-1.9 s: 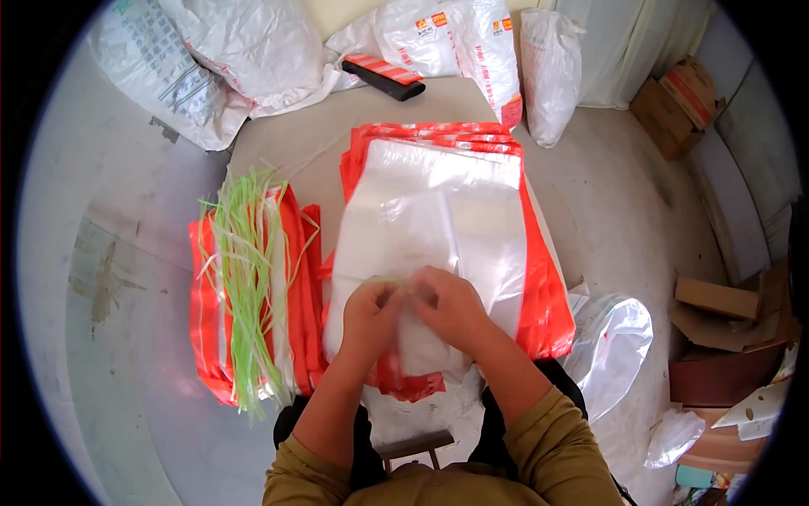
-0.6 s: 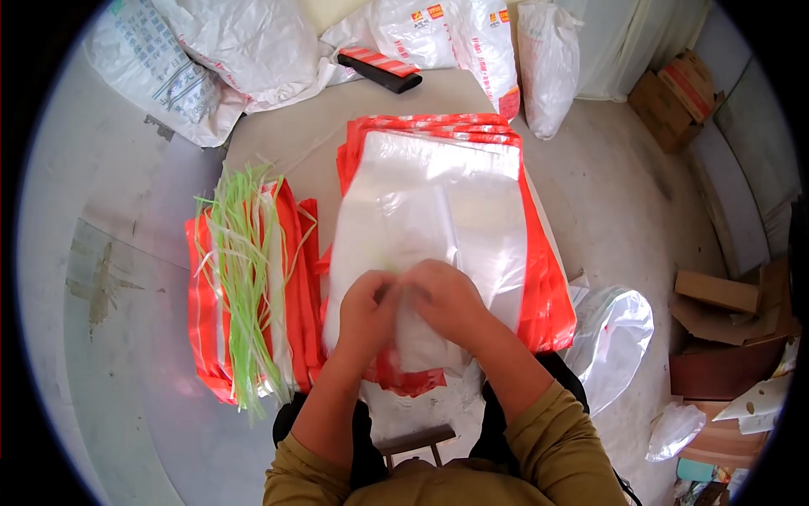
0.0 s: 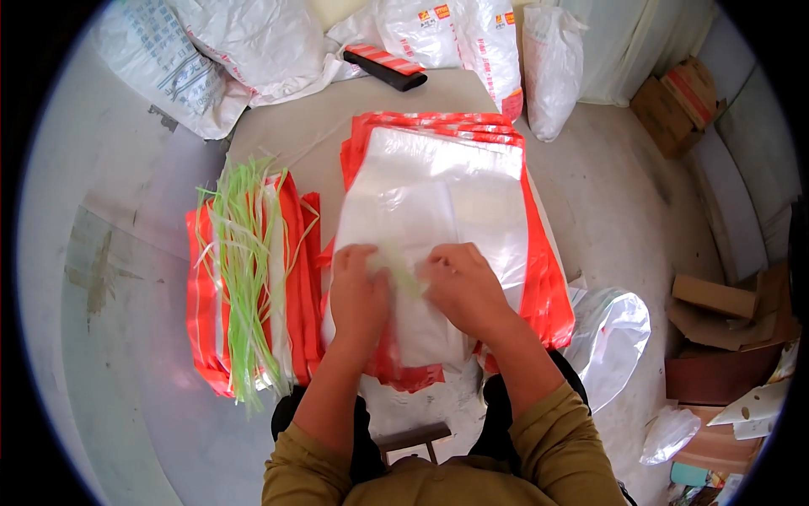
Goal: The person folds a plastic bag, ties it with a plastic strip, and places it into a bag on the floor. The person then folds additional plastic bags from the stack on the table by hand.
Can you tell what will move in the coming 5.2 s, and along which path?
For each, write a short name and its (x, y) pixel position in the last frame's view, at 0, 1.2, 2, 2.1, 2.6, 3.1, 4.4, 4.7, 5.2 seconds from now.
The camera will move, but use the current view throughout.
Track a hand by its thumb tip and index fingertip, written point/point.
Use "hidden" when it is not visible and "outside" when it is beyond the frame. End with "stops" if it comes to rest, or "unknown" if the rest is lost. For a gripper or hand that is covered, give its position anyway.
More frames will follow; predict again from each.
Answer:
folded translucent white plastic bags: (421, 273) (372, 299) (502, 319) (569, 303) (593, 367) (576, 352) (591, 345) hidden hidden
green plastic tying strip: (399, 272) (378, 323) (501, 347) (567, 336) hidden hidden hidden hidden hidden
translucent white plastic bags: (478, 218) (478, 218) (478, 218) (478, 218) (478, 218) (478, 218) (478, 218) (478, 218) (429, 239)
left hand: (376, 265)/(371, 258) (318, 292)/(366, 269) (346, 287)/(368, 247) (358, 296)/(381, 258) (345, 283)/(379, 261) (361, 284)/(387, 257) (367, 285)/(397, 260) (327, 276)/(340, 265) (318, 292)/(338, 281)
right hand: (436, 288)/(426, 270) (394, 329)/(406, 270) (518, 347)/(512, 293) (583, 339)/(586, 290) (597, 371)/(597, 363) (568, 378)/(582, 368) (580, 352)/(579, 353) (629, 304)/(625, 311) (458, 266)/(449, 231)

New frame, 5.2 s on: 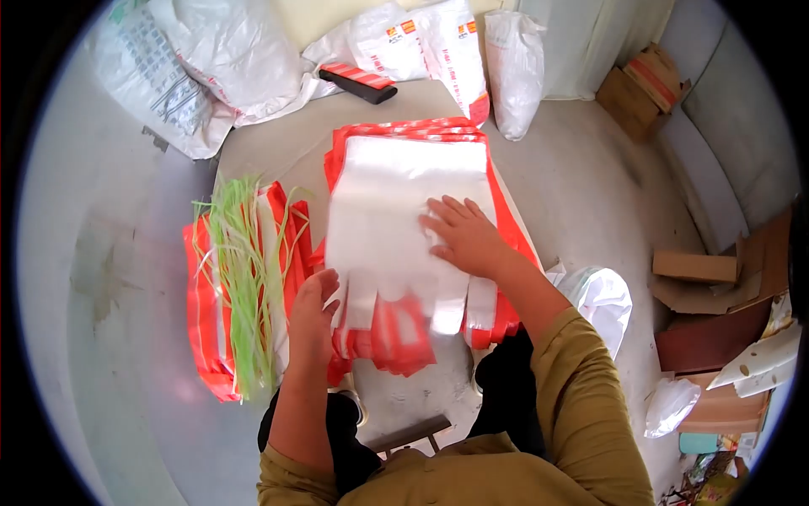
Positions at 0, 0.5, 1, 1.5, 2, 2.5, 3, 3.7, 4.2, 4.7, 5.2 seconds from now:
translucent white plastic bags: (407, 225) (403, 224) (404, 222) (407, 220) (407, 204) (408, 208) (411, 210) (410, 217) (409, 219) (409, 214) (412, 210)
left hand: (312, 279)/(329, 270) (310, 275)/(325, 268) (354, 282)/(369, 276) (372, 283)/(387, 278) (335, 268)/(331, 259) (333, 250)/(332, 234) (334, 252)/(333, 233) (340, 275)/(328, 245) (336, 279)/(322, 245) (343, 252)/(345, 224) (340, 269)/(360, 222)
right hand: (435, 249)/(425, 218) (427, 223)/(422, 197) (410, 220)/(408, 196) (410, 296)/(398, 275) (414, 243)/(409, 235) (419, 236)/(414, 233) (419, 234)/(415, 232) (413, 250)/(408, 250) (403, 262)/(392, 256) (372, 287)/(376, 242) (391, 271)/(390, 234)

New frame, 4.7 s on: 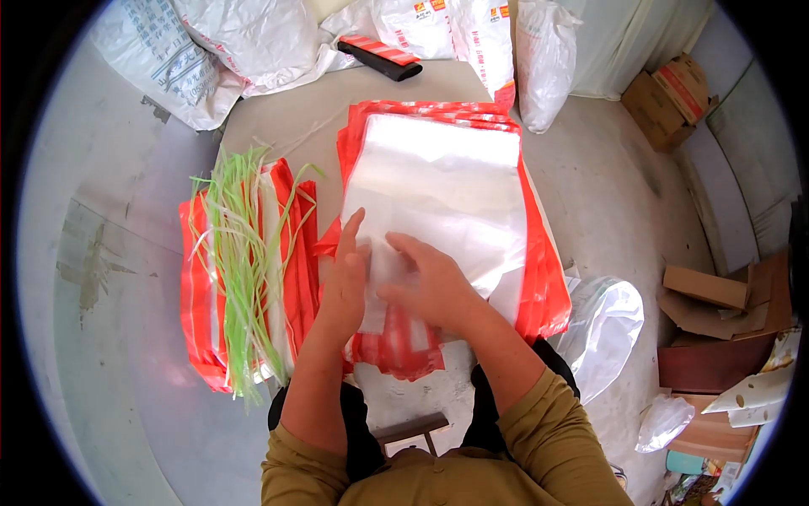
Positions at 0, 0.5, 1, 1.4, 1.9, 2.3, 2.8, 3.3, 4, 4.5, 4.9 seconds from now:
left hand: (354, 250)/(358, 214) (350, 275)/(375, 213) (365, 262)/(373, 245) (385, 272)/(399, 246) (383, 273)/(407, 248) (386, 285)/(413, 248) (404, 273)/(421, 250) (403, 260)/(413, 245) (395, 286)/(424, 261) (394, 285)/(401, 276) (395, 287)/(409, 272)
right hand: (384, 291)/(391, 237) (407, 271)/(408, 230) (431, 247)/(427, 224) (436, 250)/(428, 232) (446, 268)/(431, 257) (432, 283)/(428, 277) (505, 227)/(502, 209) (508, 258)/(512, 227) (499, 301)/(483, 295) (455, 262)/(441, 241) (437, 258)/(435, 233)

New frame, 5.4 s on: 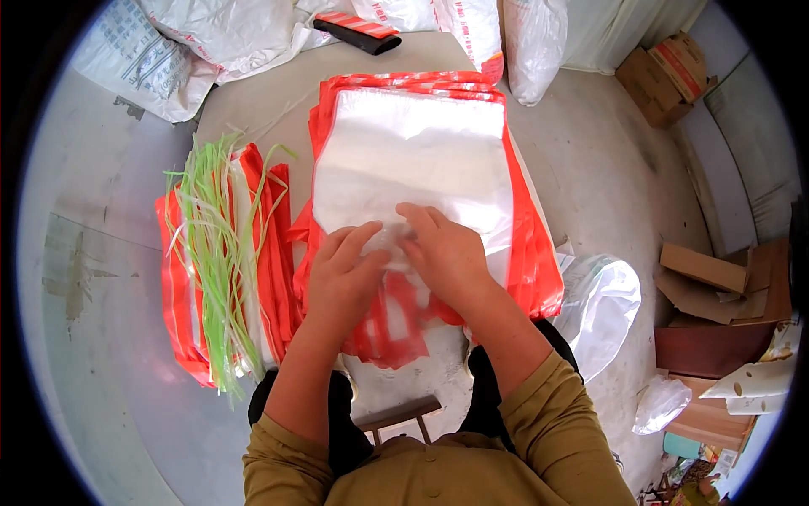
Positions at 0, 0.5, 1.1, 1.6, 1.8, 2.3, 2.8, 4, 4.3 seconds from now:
translucent white plastic bags: (413, 175) (412, 173) (413, 172) (414, 168) (414, 168) (416, 203) (415, 225) (410, 218) (411, 218)
left hand: (374, 268)/(383, 253) (375, 251)/(378, 234) (366, 252)/(383, 228) (361, 241)/(377, 220) (361, 243)/(374, 217) (348, 271)/(371, 238) (363, 285)/(372, 269) (346, 260)/(343, 255) (345, 257)/(342, 256)
right hand: (406, 242)/(403, 210) (414, 271)/(401, 258) (415, 259)/(399, 231) (417, 250)/(400, 227) (420, 248)/(403, 225) (417, 291)/(401, 271) (422, 312)/(407, 299) (465, 281)/(462, 250) (468, 267)/(465, 260)

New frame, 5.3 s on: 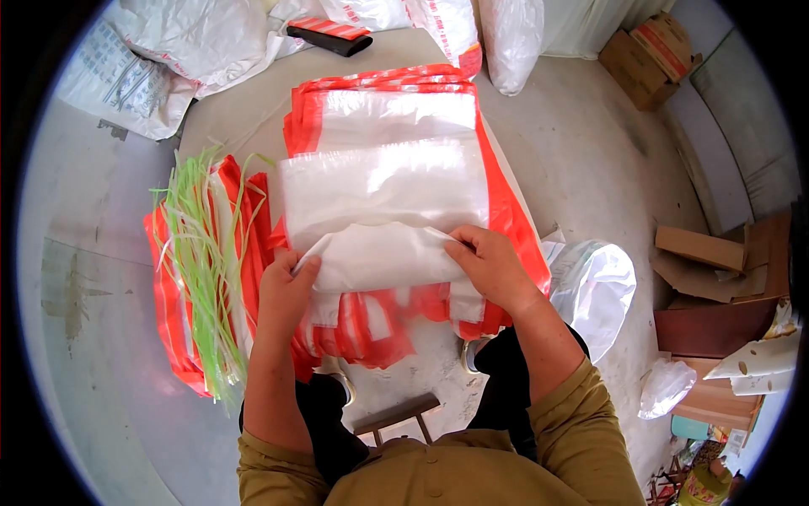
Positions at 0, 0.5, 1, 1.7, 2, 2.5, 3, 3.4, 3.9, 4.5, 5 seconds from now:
translucent white plastic bags: (383, 218) (382, 217) (382, 219) (375, 220) (381, 243) (386, 268) (385, 266) (393, 249) (393, 245) (400, 243) (400, 239)
left hand: (314, 256)/(314, 265) (315, 254)/(317, 263) (316, 251)/(317, 259) (316, 266)/(297, 246) (332, 305)/(343, 271) (328, 322)/(344, 295) (318, 259)/(314, 247) (316, 242)/(309, 238) (314, 240)/(307, 240) (312, 240)/(310, 242) (307, 239)/(307, 240)
right hand: (452, 249)/(448, 242) (458, 241)/(450, 240) (457, 252)/(451, 240) (401, 288)/(372, 256) (403, 300)/(379, 273) (420, 313)/(400, 295) (455, 255)/(453, 239) (469, 230)/(472, 210) (402, 286)/(387, 253) (500, 246)/(506, 228) (496, 241)/(498, 223)

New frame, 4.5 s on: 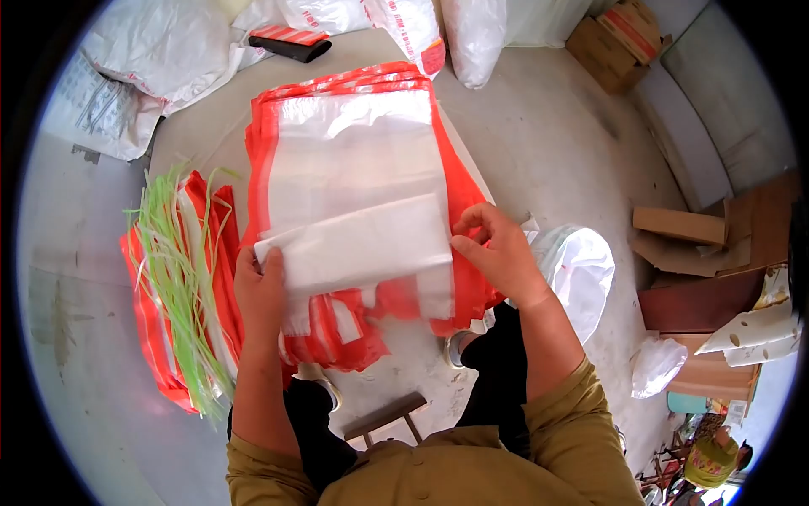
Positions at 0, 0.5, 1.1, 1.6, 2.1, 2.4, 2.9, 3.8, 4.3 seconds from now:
translucent white plastic bags: (358, 244) (358, 241) (356, 243) (356, 244) (358, 243) (357, 245) (357, 244) (349, 273) (342, 276)
left hand: (274, 249)/(272, 251) (269, 248)/(270, 249) (267, 248)/(269, 246) (267, 247)/(270, 249) (267, 248)/(270, 250) (268, 248)/(271, 250) (271, 248)/(266, 244) (321, 292)/(322, 264) (342, 299)/(331, 264)
right hand: (460, 238)/(465, 220) (454, 234)/(457, 215) (436, 237)/(434, 220) (435, 238)/(436, 213) (446, 223)/(444, 194) (428, 243)/(437, 195) (372, 291)/(341, 253) (386, 287)/(376, 251) (349, 245)/(365, 207)

